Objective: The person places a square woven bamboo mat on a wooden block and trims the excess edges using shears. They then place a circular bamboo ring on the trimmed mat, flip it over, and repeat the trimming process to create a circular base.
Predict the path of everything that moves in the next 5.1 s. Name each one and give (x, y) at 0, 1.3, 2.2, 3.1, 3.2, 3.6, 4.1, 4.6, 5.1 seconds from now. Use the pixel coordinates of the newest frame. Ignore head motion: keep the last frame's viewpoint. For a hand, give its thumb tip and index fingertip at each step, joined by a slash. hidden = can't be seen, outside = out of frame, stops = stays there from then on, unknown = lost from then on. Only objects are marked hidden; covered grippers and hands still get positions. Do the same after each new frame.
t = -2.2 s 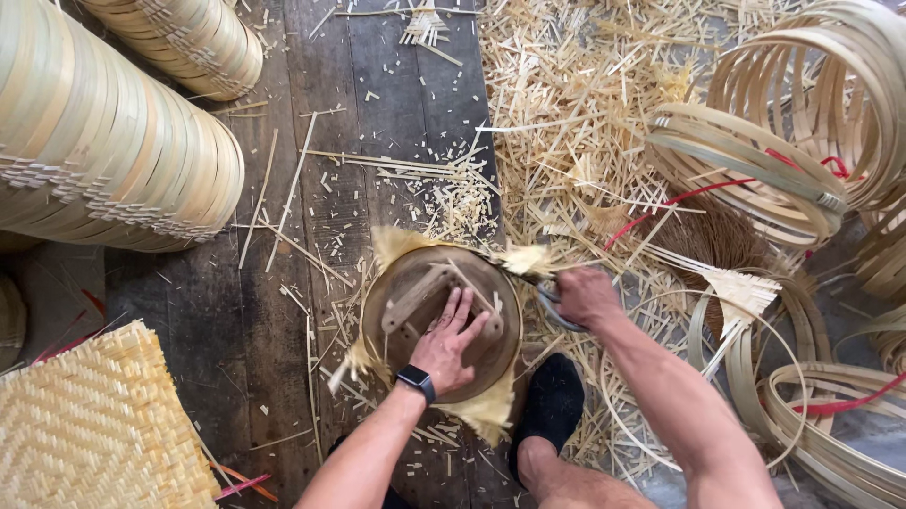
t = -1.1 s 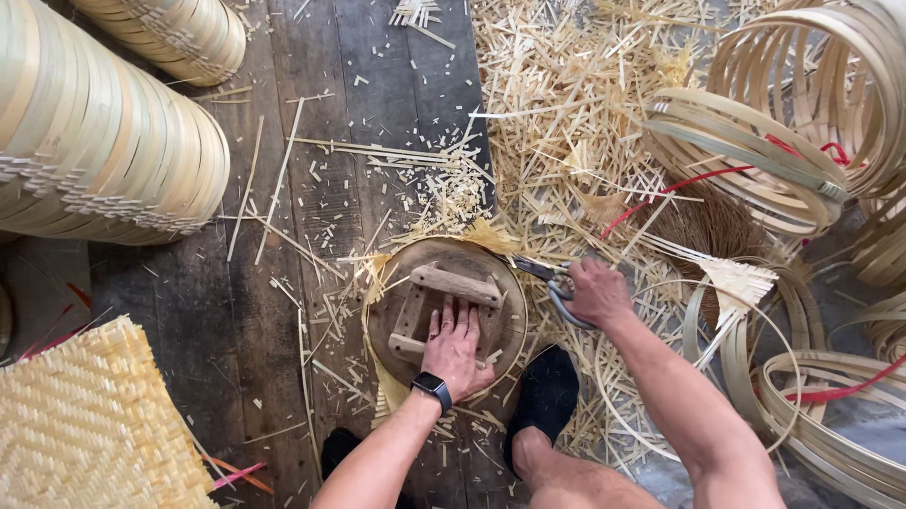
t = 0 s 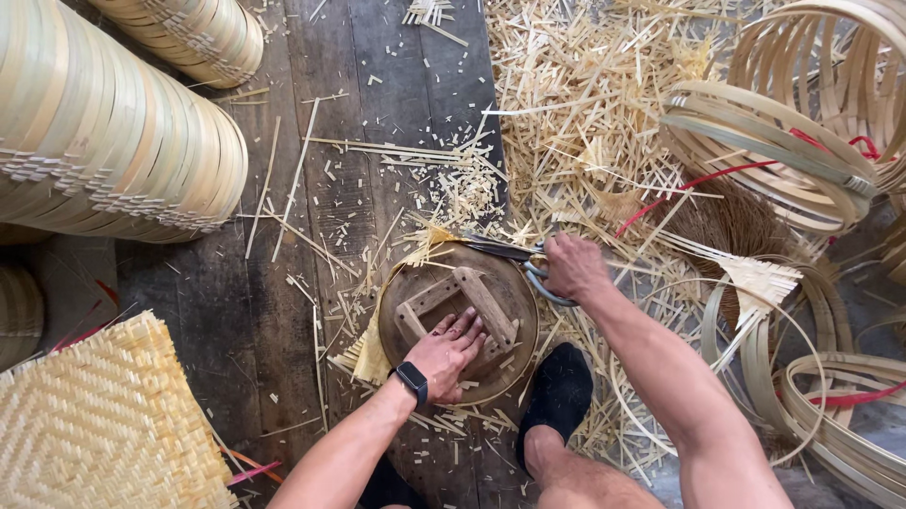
metal shears: (527, 260) (543, 273) (548, 285) (558, 283) (551, 282) (562, 283) (538, 269) (554, 288) (565, 237)
left hand: (453, 394)/(478, 336) (476, 372)/(486, 307) (504, 353)/(463, 300) (493, 372)/(470, 306) (493, 374)/(470, 308) (471, 388)/(475, 319) (446, 398)/(471, 339) (439, 373)/(462, 351) (433, 386)/(462, 351)
right hand: (541, 267)/(556, 255) (541, 279)/(563, 256) (544, 297)/(570, 271) (565, 284)/(583, 278) (557, 286)/(578, 275) (562, 287)/(583, 281) (563, 278)/(570, 274) (557, 284)/(574, 281) (562, 232)/(575, 242)

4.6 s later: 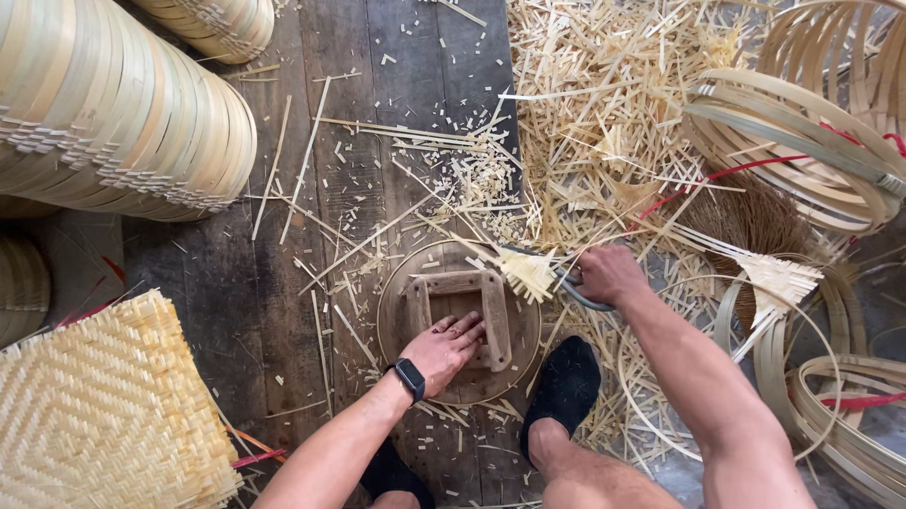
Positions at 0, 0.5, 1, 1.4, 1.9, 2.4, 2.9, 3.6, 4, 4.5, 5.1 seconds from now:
metal shears: (569, 280) (583, 228) (626, 223) stops
round wooden block: (459, 321) (461, 320) (469, 318) (468, 321) (456, 321) (456, 319) (466, 279) (470, 284) (484, 267) (552, 355) (556, 333)
round woven bamboo tray: (459, 321) (461, 320) (468, 318) (468, 321) (456, 321) (456, 319) (465, 279) (470, 286) (472, 245) (416, 282) outside
left hand: (452, 362)/(475, 341) (445, 375)/(475, 341) (495, 244)/(491, 231) (499, 248)/(491, 241) (403, 270)/(396, 266) (382, 324)/(381, 340) (453, 356)/(453, 359) (417, 320)/(411, 326) (429, 316)/(416, 286) (367, 339)/(374, 335) (434, 251)/(420, 232)
right hand: (574, 276)/(591, 274) (581, 223)/(594, 234) (534, 295)/(540, 293) (533, 296)/(541, 299) (529, 319)/(536, 315) (526, 318)/(533, 318) (535, 316)/(535, 315) (504, 300)/(520, 274) (494, 290)/(490, 264) (600, 342)/(571, 328) (610, 312)/(577, 307)

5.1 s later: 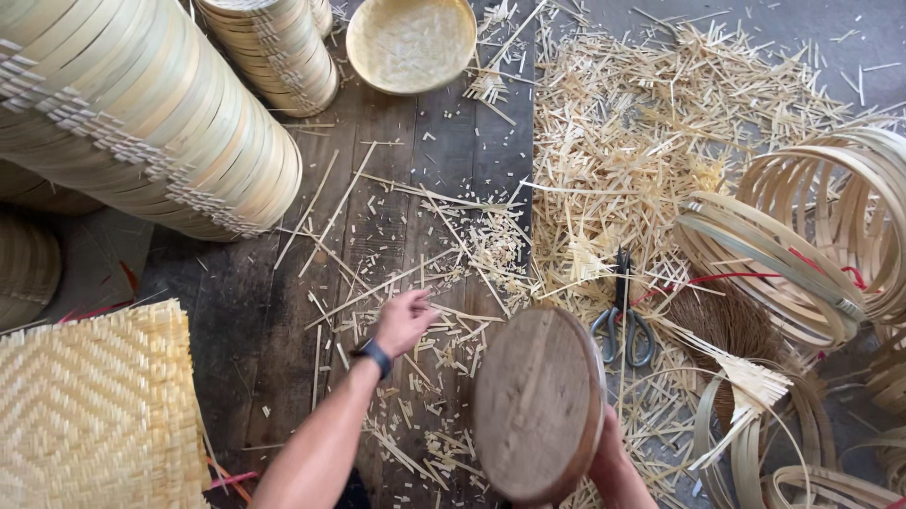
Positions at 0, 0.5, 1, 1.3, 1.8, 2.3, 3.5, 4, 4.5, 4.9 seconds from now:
round wooden block: (539, 404) (496, 381) (427, 347) (416, 350) (418, 350) (419, 350) (423, 348) (419, 345) (414, 371) (414, 371)
square woven bamboo mat: (92, 414) (32, 447) (28, 450) outside outside (34, 453) outside (51, 370) (191, 425) (380, 323)
square woven bamboo mat: hidden hidden hidden hidden hidden hidden (76, 468) (120, 395) stops
left hand: (436, 308)/(425, 289) (178, 395)/(134, 397) (182, 421)/(99, 418) (170, 441)/(70, 430) (144, 433)/(64, 425) (204, 396)/(165, 386) outside outside (224, 471)/(235, 441) (366, 358)/(361, 334)
right hand: (592, 390)/(561, 382) (589, 366)/(566, 350) (487, 399)/(471, 415) (491, 397)/(478, 405) (494, 395)/(483, 403) (493, 395)/(483, 401) (495, 397)/(485, 404) (493, 397)/(484, 404) (518, 371)/(483, 376) (477, 388)/(474, 396)

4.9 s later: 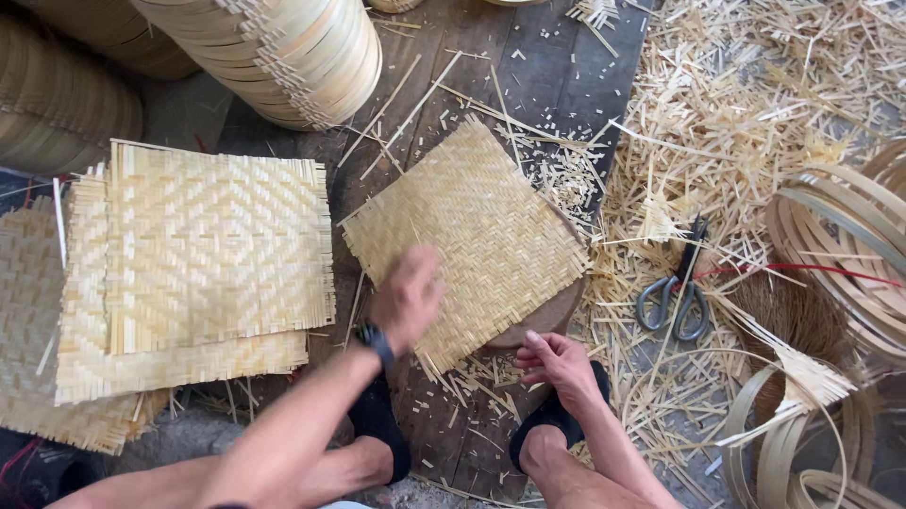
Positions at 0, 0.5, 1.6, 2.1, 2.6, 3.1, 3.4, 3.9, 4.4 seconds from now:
square woven bamboo mat: (464, 243) (496, 279) (549, 292) (509, 273) (506, 271) (514, 251) stops
thin bamboo ring: (736, 441) (736, 441) (736, 441) (736, 441) (752, 440) (845, 364) (740, 333) (635, 379) (549, 458)
left hand: (436, 279)/(437, 255) (423, 275)/(404, 275) (510, 346)/(510, 348) (441, 282)/(426, 279) (444, 279)/(428, 261) (549, 245)/(531, 215) (613, 217)/(629, 242) (569, 243)/(551, 274) (528, 327)/(547, 355)
right hand: (533, 334)/(525, 343) (554, 331)/(564, 329) (500, 327)/(514, 284) (498, 321)/(512, 278) (792, 402)/(853, 401) outside (896, 295)/(891, 278) (753, 269)/(761, 318) (520, 373)/(551, 345)

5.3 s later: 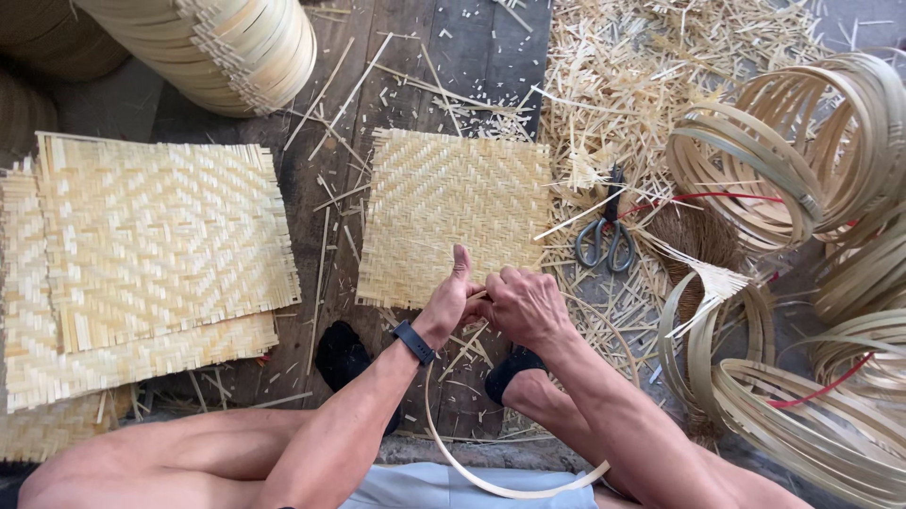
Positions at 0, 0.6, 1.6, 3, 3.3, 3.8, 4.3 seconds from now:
thin bamboo ring: (524, 393) (544, 338) (523, 241) (486, 211) (472, 205) (455, 212) (457, 215)
left hand: (456, 251)/(490, 310) (493, 232)/(489, 263) (400, 165)/(405, 194) (359, 183)/(390, 195) (375, 192)/(383, 193) (385, 227)/(377, 213) (386, 228)/(375, 219)
right hand: (469, 307)/(502, 292) (523, 242)/(559, 255) (633, 214)/(620, 190) (603, 213)/(590, 198) (563, 214)/(567, 196) (530, 237)/(542, 220) (535, 232)/(541, 226)

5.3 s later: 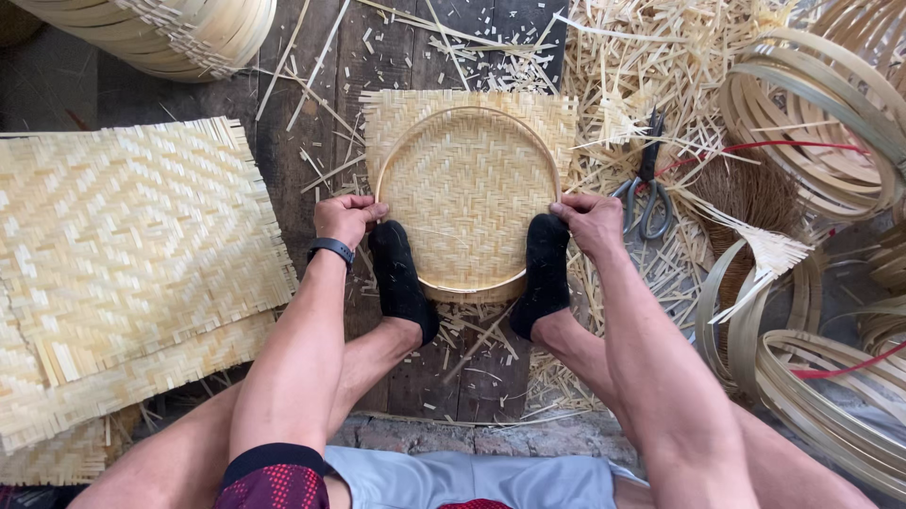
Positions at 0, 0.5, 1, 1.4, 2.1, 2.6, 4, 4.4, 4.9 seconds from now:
square woven bamboo mat: (469, 195) (474, 192) (472, 194) (470, 194) (467, 212) (472, 217) (478, 214) (488, 175) (475, 207)
thin bamboo ring: (469, 201) (479, 201) (472, 204) (468, 203) (468, 218) (474, 219) (479, 218) (488, 179) (474, 209)
left hand: (385, 207)/(375, 203) (465, 114)/(465, 105) (461, 115)/(461, 110) (460, 105)/(464, 110) (461, 116)/(451, 132) (425, 97)/(409, 76) (391, 188)/(392, 208) (411, 178)/(395, 176) (386, 176)/(390, 190)
right hand: (552, 205)/(557, 196) (420, 290)/(429, 236) (426, 288)/(431, 244) (491, 109)/(492, 113) (540, 139)/(536, 167) (430, 99)/(439, 110) (433, 143)/(447, 124) (671, 223)/(690, 208) (560, 179)/(545, 196)

